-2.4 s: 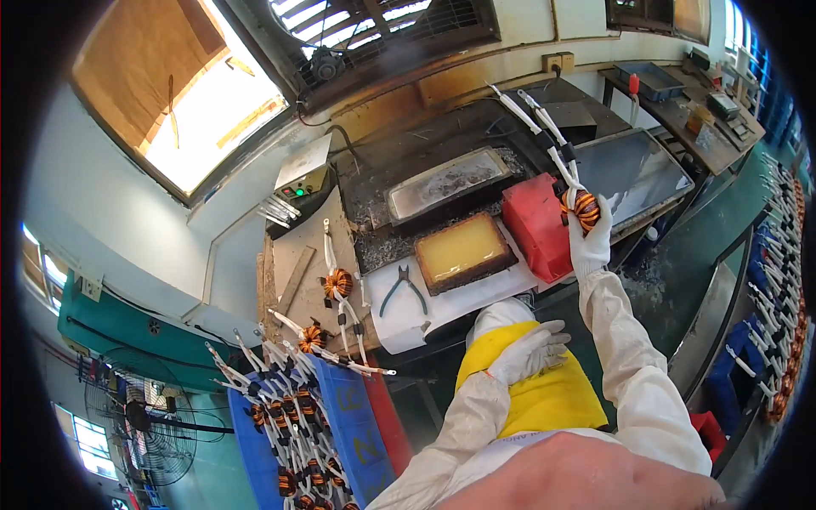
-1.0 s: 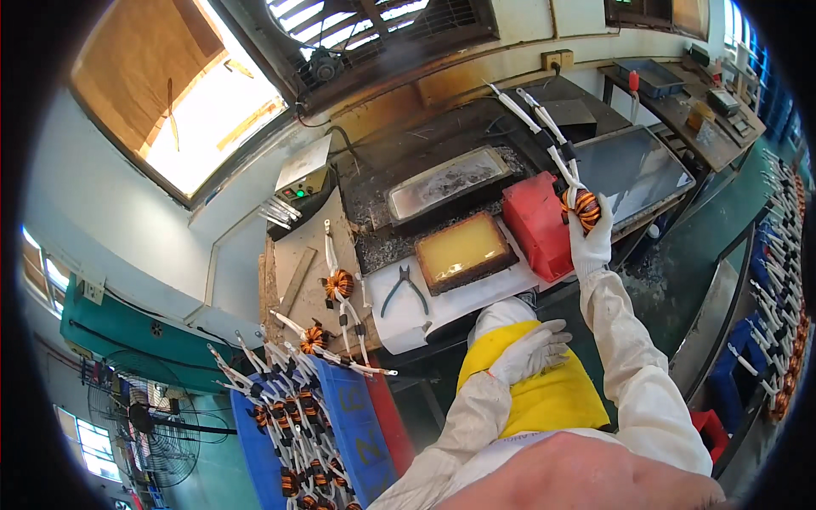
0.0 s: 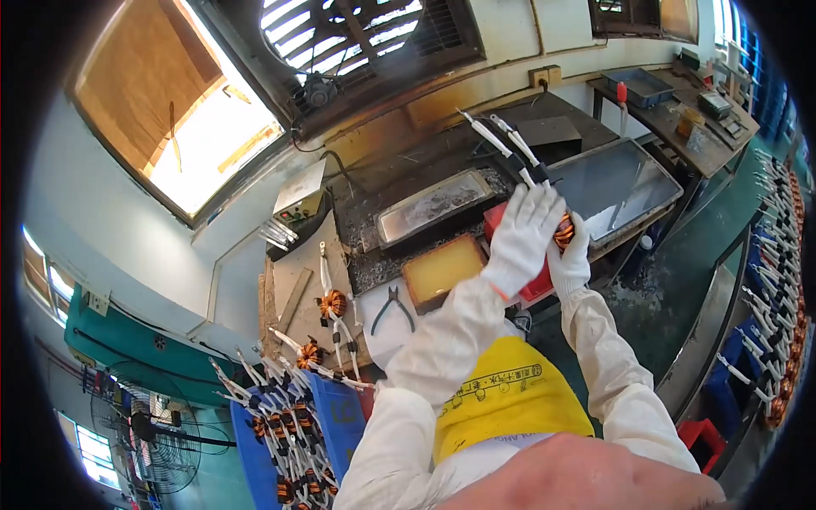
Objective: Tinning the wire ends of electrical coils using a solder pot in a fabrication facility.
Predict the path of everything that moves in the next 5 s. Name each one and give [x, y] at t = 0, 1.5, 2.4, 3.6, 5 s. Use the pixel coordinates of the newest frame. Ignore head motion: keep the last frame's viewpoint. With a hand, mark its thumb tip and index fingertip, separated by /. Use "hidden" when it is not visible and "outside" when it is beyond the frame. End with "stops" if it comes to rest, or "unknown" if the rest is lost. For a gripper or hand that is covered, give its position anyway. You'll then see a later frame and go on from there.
copper toroidal coil with white leads: [561, 229] [563, 227] [562, 227] [562, 230] [651, 287]
left hand: [544, 232]/[560, 199] [549, 229]/[531, 212] [549, 232]/[532, 214] [549, 232]/[533, 214] [551, 235]/[553, 222]
right hand: [549, 237]/[575, 214] [558, 237]/[582, 215] [559, 238]/[581, 215] [557, 240]/[581, 217] [645, 295]/[663, 276]

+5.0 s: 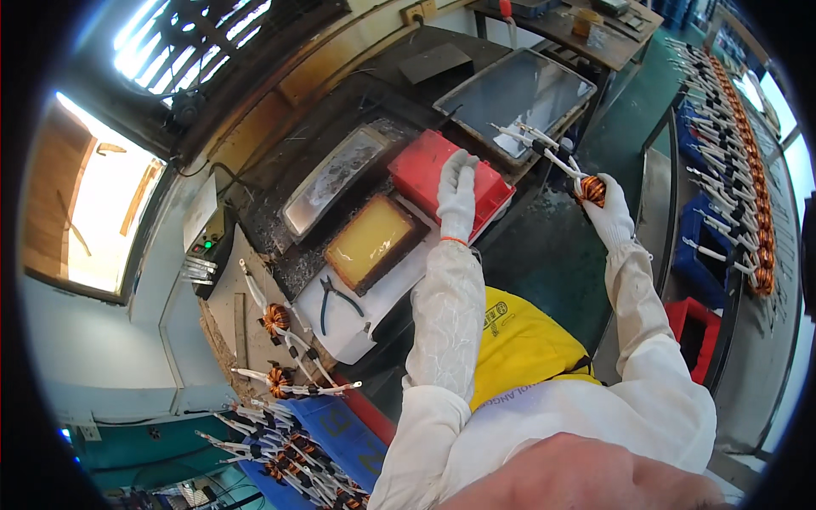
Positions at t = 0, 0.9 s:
copper toroidal coil with white leads: [590, 190] [706, 265]
right hand: [586, 199]/[600, 175] [706, 278]/[715, 251]

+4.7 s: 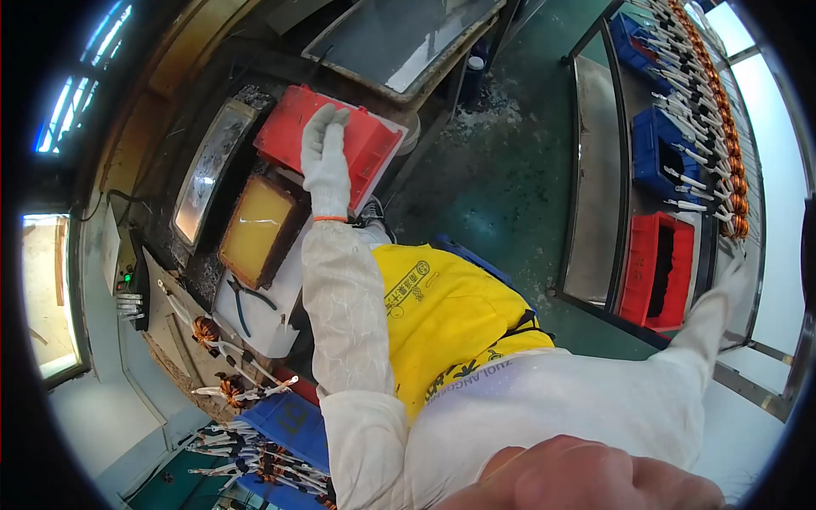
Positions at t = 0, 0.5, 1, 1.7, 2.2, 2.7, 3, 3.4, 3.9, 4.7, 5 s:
left hand: [335, 126]/[331, 110] [341, 123]/[339, 104] [336, 124]/[335, 104] [343, 118]/[343, 102] [339, 114]/[338, 98] [339, 115]/[340, 99] [331, 120]/[331, 105] [340, 117]/[341, 100] [336, 125]/[338, 107] [314, 320]/[309, 301] unknown
right hand: [736, 259]/[740, 265] [709, 312]/[715, 329] [702, 313]/[708, 325] [667, 254]/[684, 266] [707, 312]/[717, 325] [706, 308]/[712, 326] [701, 305]/[707, 323] [700, 305]/[706, 325] [682, 299]/[685, 316] [382, 406]/[382, 401] [398, 393]/[400, 387]

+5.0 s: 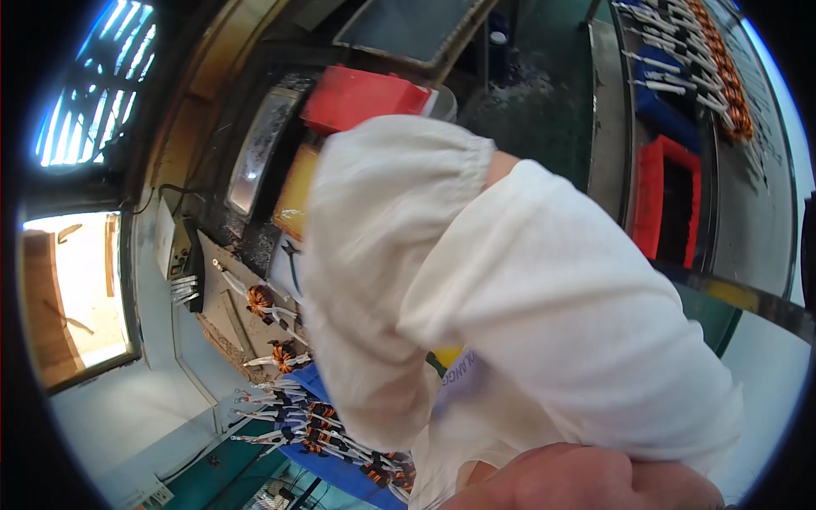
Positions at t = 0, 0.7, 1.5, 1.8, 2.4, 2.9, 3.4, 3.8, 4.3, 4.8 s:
copper toroidal coil with white leads: [260, 300] [260, 300] [264, 290] [268, 289] [248, 292] [253, 232] [361, 137] [357, 86] stops
right hand: [443, 320]/[445, 315] [416, 335]/[416, 329] [389, 259]/[384, 281] [386, 259]/[381, 283] [388, 268]/[384, 287] [340, 245]/[318, 239] [364, 127]/[338, 130] [369, 79]/[342, 75] [377, 81]/[342, 79] [375, 81]/[340, 81]

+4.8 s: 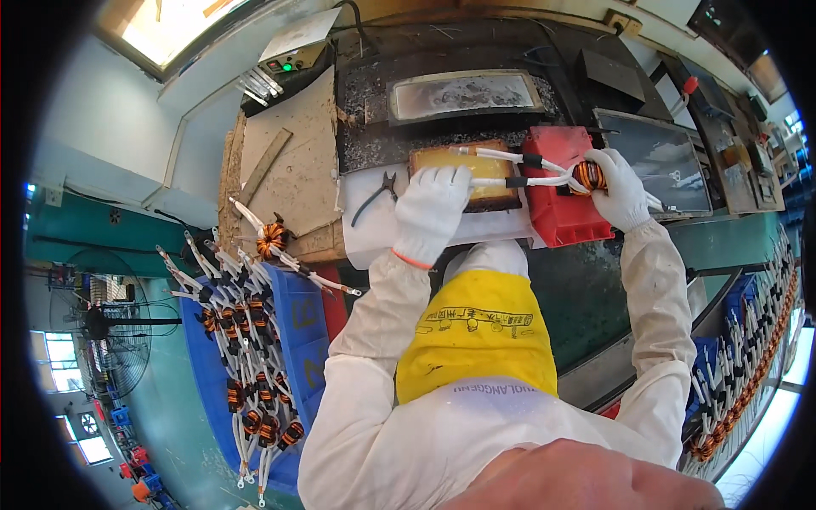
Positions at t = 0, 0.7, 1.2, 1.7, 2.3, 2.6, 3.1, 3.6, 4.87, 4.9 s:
copper toroidal coil with white leads: [589, 176] [585, 171] [585, 174] [582, 171] [582, 172] [581, 172] [583, 171] [580, 157] [571, 129] [570, 128]
left hand: [466, 194]/[461, 175] [518, 159]/[516, 139] [539, 165]/[534, 155] [541, 170]/[536, 153] [540, 172]/[536, 154] [540, 173]/[537, 154] [542, 170]/[537, 153] [542, 148]/[543, 134] [545, 122]/[547, 114] [545, 122]/[547, 114]
right hand: [602, 187]/[591, 157] [585, 153]/[588, 155] [587, 153]/[589, 154] [584, 152]/[587, 154] [583, 151]/[587, 154] [583, 152]/[587, 154] [581, 157]/[589, 155] [566, 168]/[583, 138] [557, 136]/[578, 116] [557, 136]/[578, 116]

